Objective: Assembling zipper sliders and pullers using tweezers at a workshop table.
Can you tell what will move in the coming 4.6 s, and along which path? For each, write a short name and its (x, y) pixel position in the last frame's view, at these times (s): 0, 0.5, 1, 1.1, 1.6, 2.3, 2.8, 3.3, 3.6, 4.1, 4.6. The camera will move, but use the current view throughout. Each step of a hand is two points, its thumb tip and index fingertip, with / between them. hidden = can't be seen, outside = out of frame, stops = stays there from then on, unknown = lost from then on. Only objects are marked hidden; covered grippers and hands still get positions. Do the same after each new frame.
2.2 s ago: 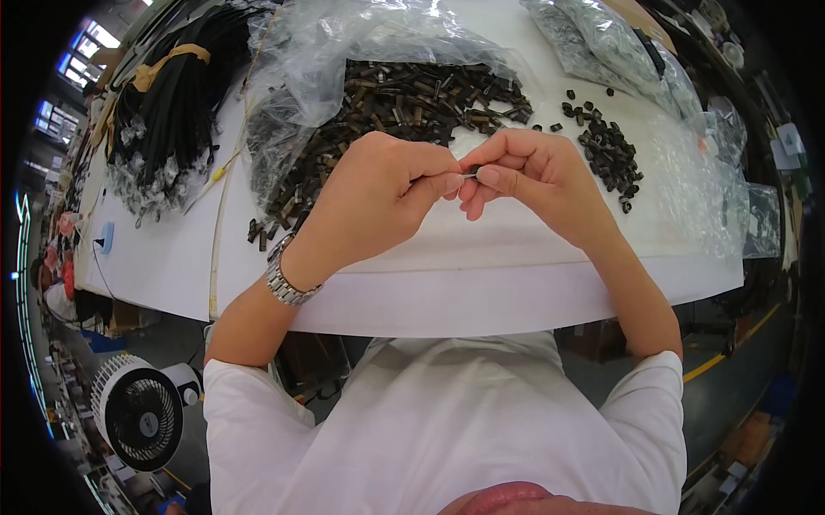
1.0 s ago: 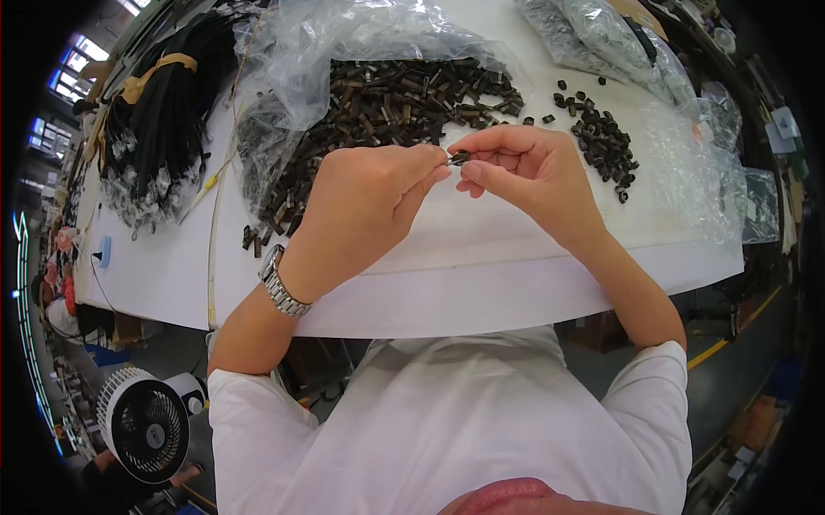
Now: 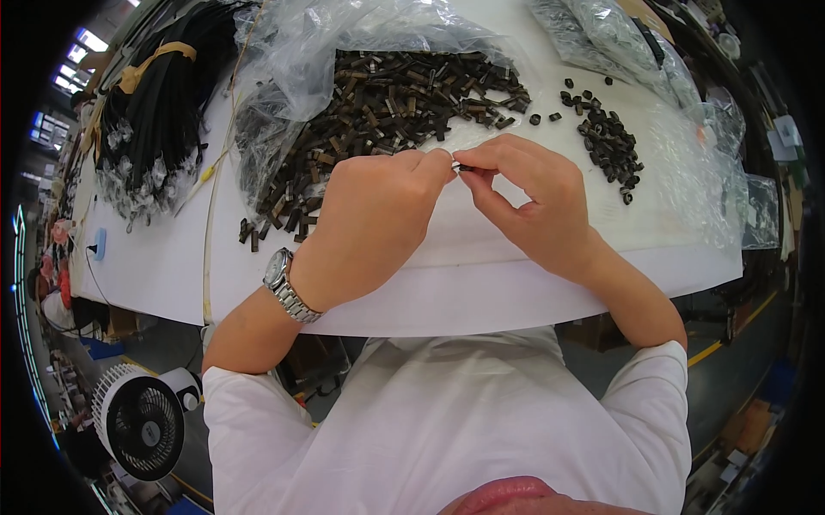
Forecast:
metal tweezers with yellow end: (455, 166) (453, 175) (451, 185) (454, 189) (432, 168) (440, 171) (444, 183) (447, 194) (463, 199) hidden hidden
small dark loop piece: (465, 167) (464, 168) (462, 184) (469, 187) (467, 163) (459, 178) (460, 179) (459, 196) (473, 202) (467, 173) (479, 157)
left hand: (444, 175)/(437, 169) (435, 177)/(430, 177) (437, 183)/(431, 189) (444, 186)/(437, 194) (440, 177)/(434, 173) (433, 185)/(411, 185) (433, 192)/(424, 187) (433, 192)/(428, 194) (455, 206)/(442, 225) (455, 175)/(447, 200) (462, 175)/(448, 192)
right hand: (476, 173)/(467, 157) (472, 175)/(459, 159) (473, 175)/(461, 173) (476, 175)/(462, 173) (476, 162)/(466, 154) (463, 189)/(456, 162) (463, 188)/(455, 161) (474, 191)/(448, 164) (486, 194)/(435, 171) (475, 177)/(472, 179) (481, 167)/(471, 152)

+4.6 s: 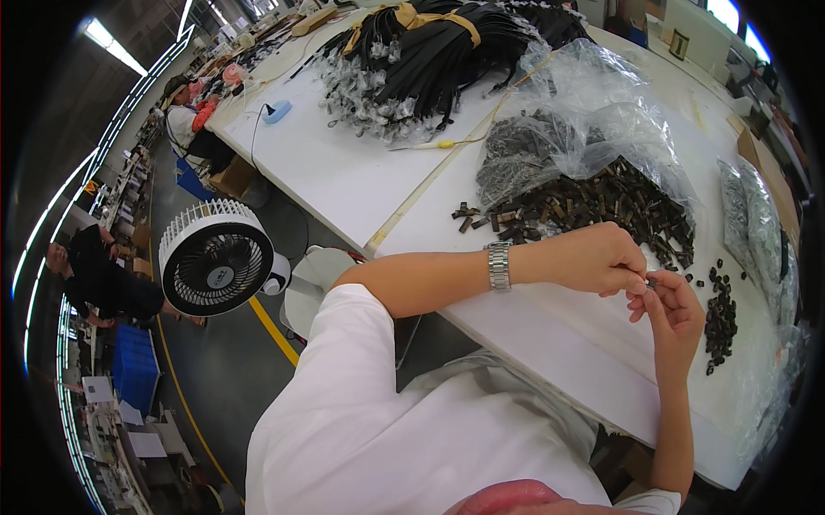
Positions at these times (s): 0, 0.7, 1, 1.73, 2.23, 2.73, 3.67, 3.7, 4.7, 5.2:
metal tweezers with yellow end: hidden hidden hidden hidden (617, 235) (615, 241) (608, 272) (614, 275) (610, 269) (608, 265)
small dark loop piece: hidden hidden hidden hidden (645, 256) (635, 265) (626, 270) (632, 273) (648, 293) (639, 290)
left hand: (640, 287)/(622, 292) (647, 271)/(626, 293) (640, 287)/(620, 302) (632, 251)/(620, 267) (641, 259)/(638, 256) (628, 266)/(630, 261) (609, 262)/(626, 257) (614, 270)/(629, 265) (643, 288)/(638, 283) (636, 297)/(629, 289)
right hand: (649, 289)/(648, 275) (649, 282)/(649, 274) (644, 298)/(644, 298) (660, 252)/(662, 241) (654, 263)/(646, 264) (644, 273)/(637, 279) (636, 260)/(621, 266) (640, 268)/(626, 273) (653, 286)/(652, 291) (644, 288)/(646, 291)

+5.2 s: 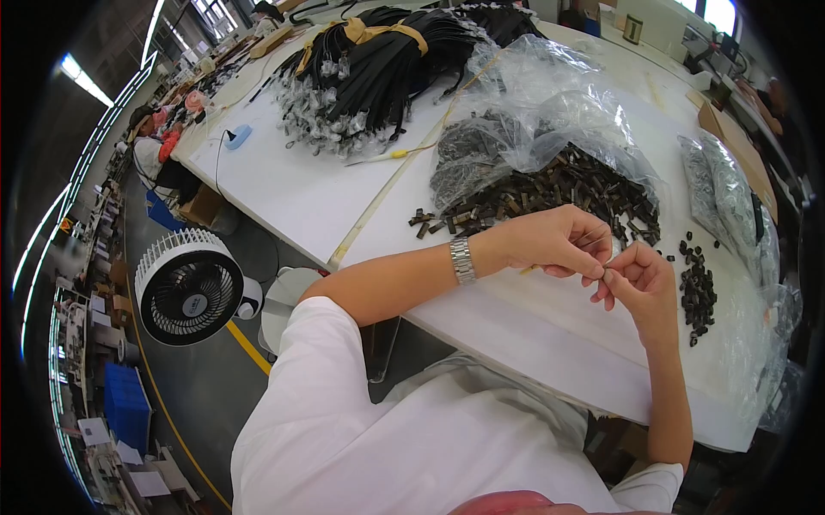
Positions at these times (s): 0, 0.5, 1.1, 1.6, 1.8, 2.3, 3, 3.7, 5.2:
metal tweezers with yellow end: (567, 251) (591, 255) (556, 226) (572, 233) (571, 237) (591, 230) (595, 248) stops
small dark loop piece: (603, 270) (602, 257) (601, 240) (603, 237) (603, 242) (619, 234) (614, 240) (613, 240) (605, 243)
left hand: (600, 278)/(592, 271) (585, 274)/(578, 264) (597, 235)/(604, 235) (592, 237)/(598, 226) (593, 239)/(601, 226) (585, 240)/(602, 220) (586, 258)/(600, 237) (579, 261)/(592, 238) (573, 246)/(590, 236)
right hand: (608, 268)/(611, 271) (591, 279)/(593, 275) (609, 250)/(610, 240) (613, 246)/(604, 243) (612, 248)/(602, 247) (623, 243)/(619, 240) (615, 249)/(616, 247) (616, 250)/(616, 247) (604, 252)/(610, 235)

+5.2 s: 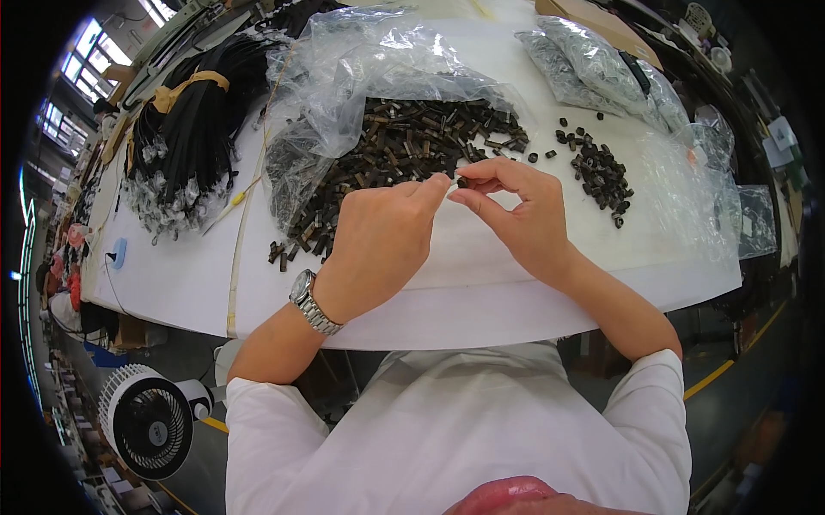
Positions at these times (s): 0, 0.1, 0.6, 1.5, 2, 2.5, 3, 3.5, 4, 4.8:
metal tweezers with yellow end: (451, 185) (452, 188) (448, 218) (433, 193) (453, 193) hidden hidden hidden (471, 224) (450, 202)
small dark loop piece: (462, 182) (463, 185) (462, 217) (468, 183) (464, 190) (479, 193) (490, 195) (525, 208) (479, 228) (468, 197)
left hand: (429, 202)/(442, 183) (428, 205)/(440, 189) (438, 223)/(442, 230) (438, 200)/(445, 191) (441, 209)/(448, 187) (452, 213)/(447, 216) (455, 215)/(445, 223) (484, 228)/(481, 234) (466, 229)/(457, 257) (447, 209)/(442, 204)
right hand: (465, 191)/(464, 171) (466, 194)/(464, 175) (472, 214)/(459, 213) (477, 185)/(475, 177) (467, 205)/(477, 191) (486, 195)/(485, 191) (491, 198)/(492, 194) (512, 204)/(515, 201) (493, 205)/(482, 213) (484, 193)/(472, 204)

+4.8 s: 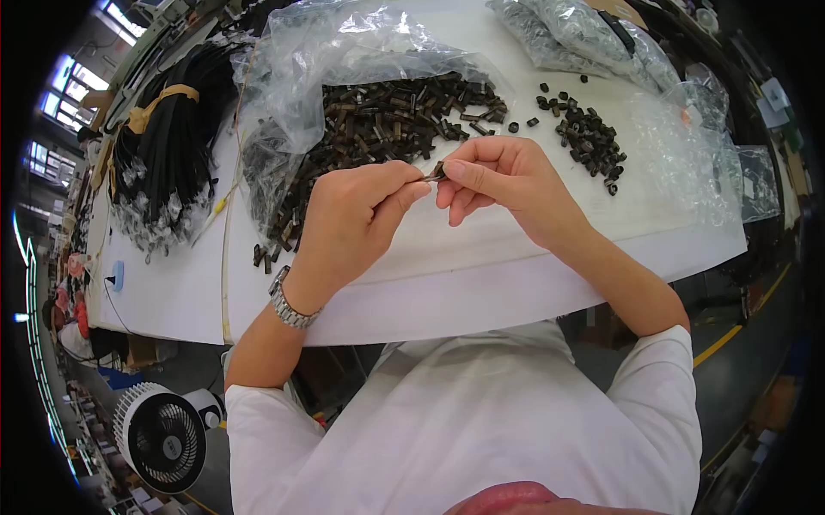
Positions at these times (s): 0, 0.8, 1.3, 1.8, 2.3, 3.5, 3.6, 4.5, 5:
metal tweezers with yellow end: (423, 179) (435, 197) (427, 183) (424, 180) (401, 169) hidden hidden hidden (424, 185)
small dark loop piece: (440, 171) (445, 192) (441, 178) (442, 175) (445, 164) (434, 168) (434, 166) (429, 193) (431, 184)
left hand: (420, 186)/(415, 182) (431, 202)/(428, 208) (426, 189)/(423, 197) (426, 186)/(429, 203) (417, 171)/(426, 168) (426, 192)/(415, 191) (426, 187)/(415, 189) (418, 200)/(414, 215) (415, 193)/(411, 196)
right hand: (455, 165)/(446, 178) (456, 176)/(455, 192) (454, 173)/(439, 168) (455, 176)/(442, 168) (461, 154)/(451, 155) (442, 174)/(443, 164) (441, 171)/(440, 161) (437, 189)/(429, 185) (437, 191)/(436, 183)

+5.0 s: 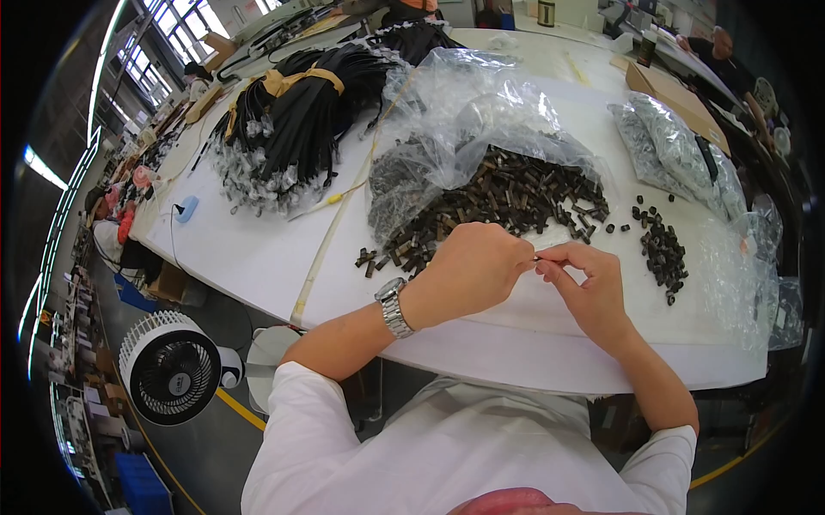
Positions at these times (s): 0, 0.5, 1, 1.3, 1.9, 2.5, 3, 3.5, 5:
metal tweezers with yellow end: (534, 259) (548, 286) (510, 233) (514, 239) (521, 244) (524, 238) (530, 245) (510, 232) (501, 215)
small dark loop piece: (539, 260) (553, 287) (543, 247) (537, 255) (538, 254) (541, 244) (545, 245) (535, 242) hidden
left hand: (525, 263)/(520, 265) (542, 293)/(530, 305) (535, 242)/(530, 238) (529, 250)/(531, 239) (526, 248)/(532, 232) (533, 239)/(535, 224) (535, 246)/(537, 225) (527, 240)/(527, 222) (529, 226)/(525, 219)
right hand: (543, 267)/(543, 261) (554, 281)/(545, 278) (555, 250)/(546, 242) (546, 255)/(540, 249) (549, 252)/(543, 248) (552, 248)/(545, 245) (551, 241)/(544, 237) (549, 242)/(542, 236) (549, 490)/(535, 436)

